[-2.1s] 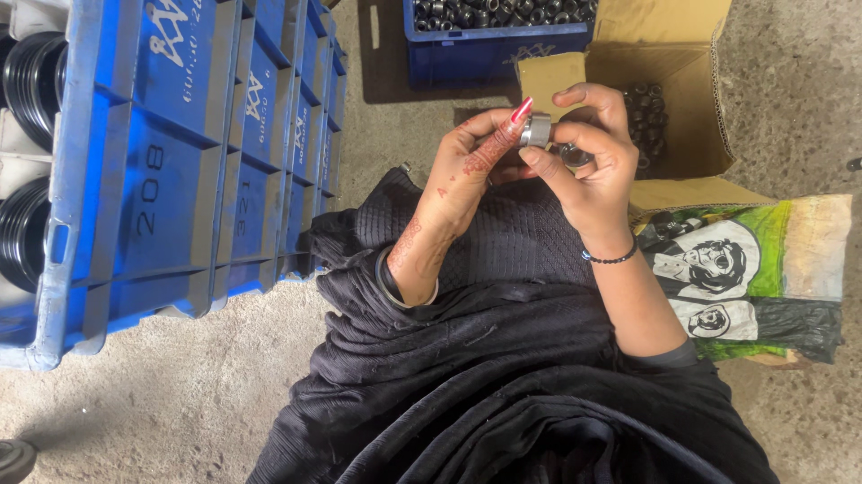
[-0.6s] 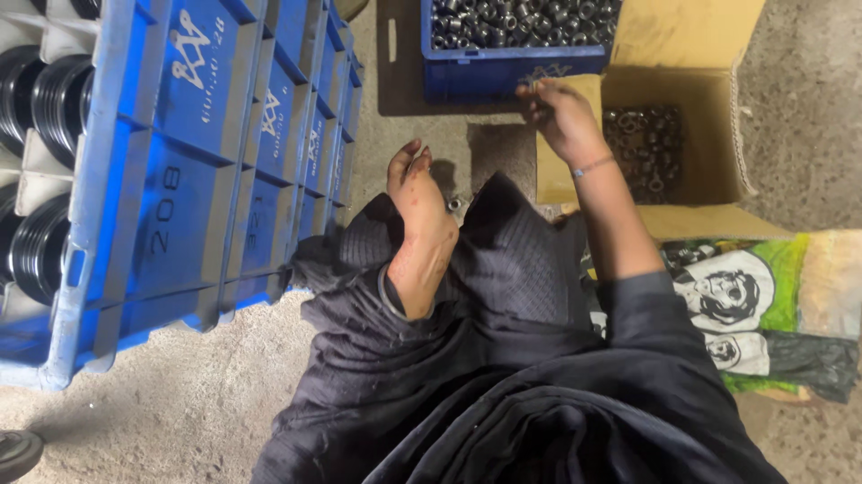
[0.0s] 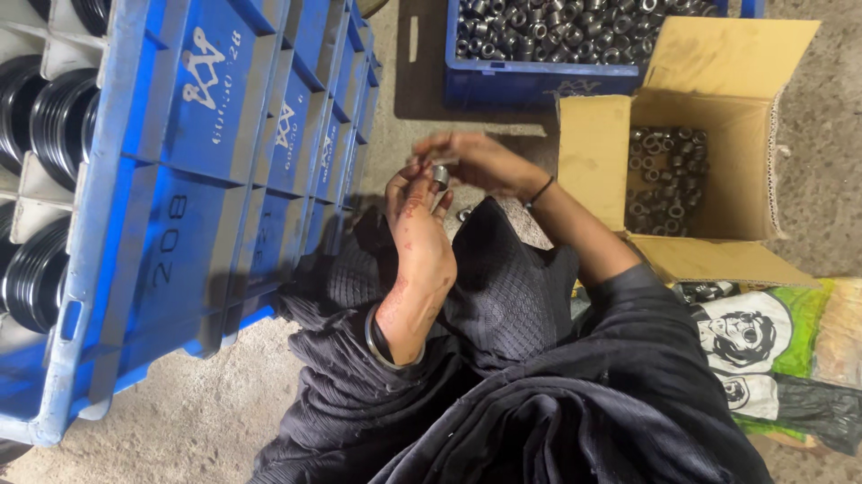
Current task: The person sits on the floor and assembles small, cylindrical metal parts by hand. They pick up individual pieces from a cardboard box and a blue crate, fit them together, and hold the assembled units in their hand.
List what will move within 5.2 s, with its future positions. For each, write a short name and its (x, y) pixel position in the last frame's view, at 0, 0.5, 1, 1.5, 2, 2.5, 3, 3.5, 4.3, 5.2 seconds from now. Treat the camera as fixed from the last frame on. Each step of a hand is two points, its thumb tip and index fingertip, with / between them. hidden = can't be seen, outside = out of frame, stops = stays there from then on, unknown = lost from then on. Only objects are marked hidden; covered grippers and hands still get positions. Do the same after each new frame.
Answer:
handful of steel cylindrical parts: hidden hidden hidden hidden hidden hidden hidden hidden (658, 156) (503, 208)
left hand: (424, 177)/(418, 166) (430, 185)/(417, 172) (465, 179)/(462, 163) (477, 171)/(475, 161) (485, 170)/(487, 162) (494, 162)/(494, 156) (494, 166)/(496, 160) (492, 169)/(495, 164) (509, 176)/(514, 166) (473, 171)/(508, 158)
right hand: (453, 140)/(432, 143) (447, 180)/(442, 171) (495, 177)/(494, 162) (609, 170)/(609, 130) (598, 181)/(593, 155) (582, 174)/(582, 154) (583, 181)/(581, 154) (591, 181)/(593, 163) (634, 169)/(638, 155) (519, 235)/(503, 175)

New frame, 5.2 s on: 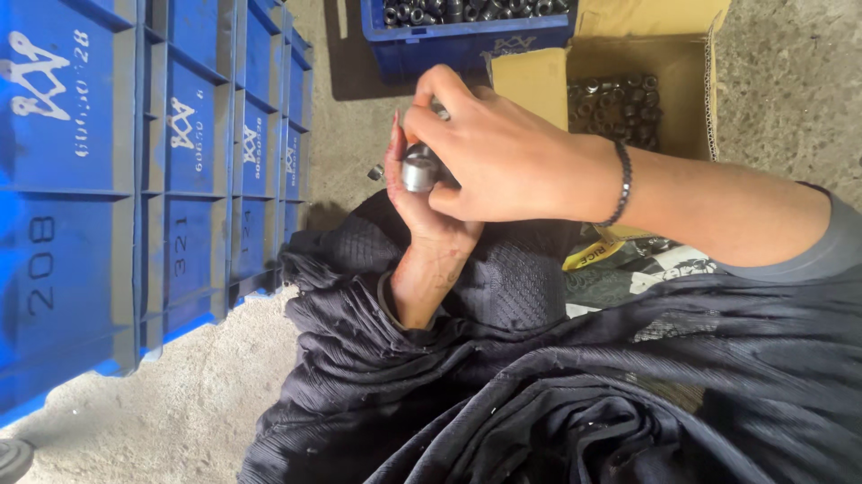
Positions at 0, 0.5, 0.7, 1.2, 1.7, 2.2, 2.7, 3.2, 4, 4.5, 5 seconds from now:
handful of steel cylindrical parts: (423, 164) (434, 149) (420, 143) (419, 118) (416, 128) (416, 136) (419, 144) (450, 174) (410, 166) (426, 177) (420, 173)
handful of steel cylindrical parts: hidden hidden hidden hidden hidden hidden (583, 101) (564, 101) (453, 146) (441, 152) (433, 151)
left hand: (392, 129)/(424, 110) (386, 120)/(419, 95) (376, 111)/(405, 91) (378, 85)/(404, 67) (375, 94)/(400, 78) (377, 95)/(404, 86) (381, 100)/(408, 94) (400, 134)/(439, 94) (382, 149)/(422, 123) (379, 152)/(420, 122) (364, 157)/(398, 121)
right hand: (437, 190)/(407, 127) (603, 99)/(603, 87) (595, 106)/(603, 60) (573, 108)/(613, 59) (556, 112)/(578, 78) (559, 104)/(573, 88) (580, 78)/(579, 85) (571, 102)/(535, 70) (413, 202)/(406, 164) (427, 236)/(428, 196) (424, 230)/(456, 217)

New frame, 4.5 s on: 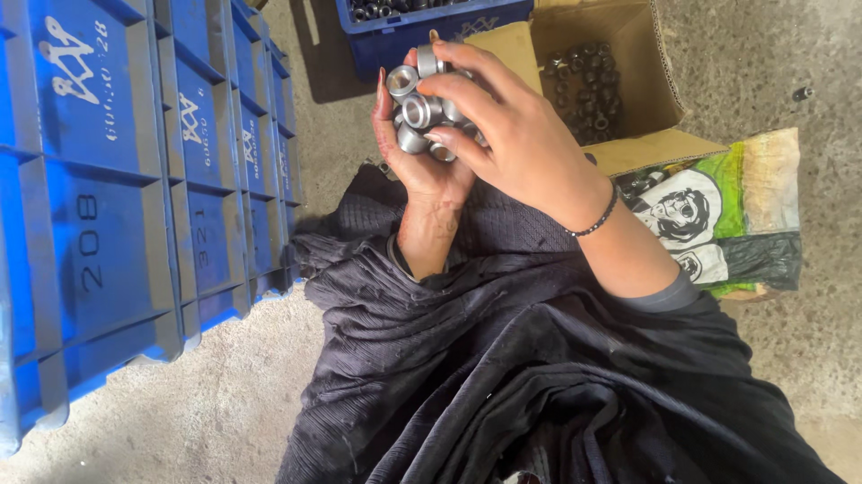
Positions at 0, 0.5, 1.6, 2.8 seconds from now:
handful of steel cylindrical parts: (423, 110) (416, 111) (397, 116) (400, 120)
handful of steel cylindrical parts: (434, 83) (425, 87) (396, 95) (399, 100)
small steel cylindrical part: hidden (456, 107) (467, 101) (489, 81)
left hand: (378, 92)/(412, 57) (364, 102)/(391, 63) (343, 110)/(377, 75) (347, 114)/(370, 77)
right hand: (438, 140)/(436, 86) (433, 135)/(463, 105) (464, 120)/(464, 109) (478, 107)/(476, 81)

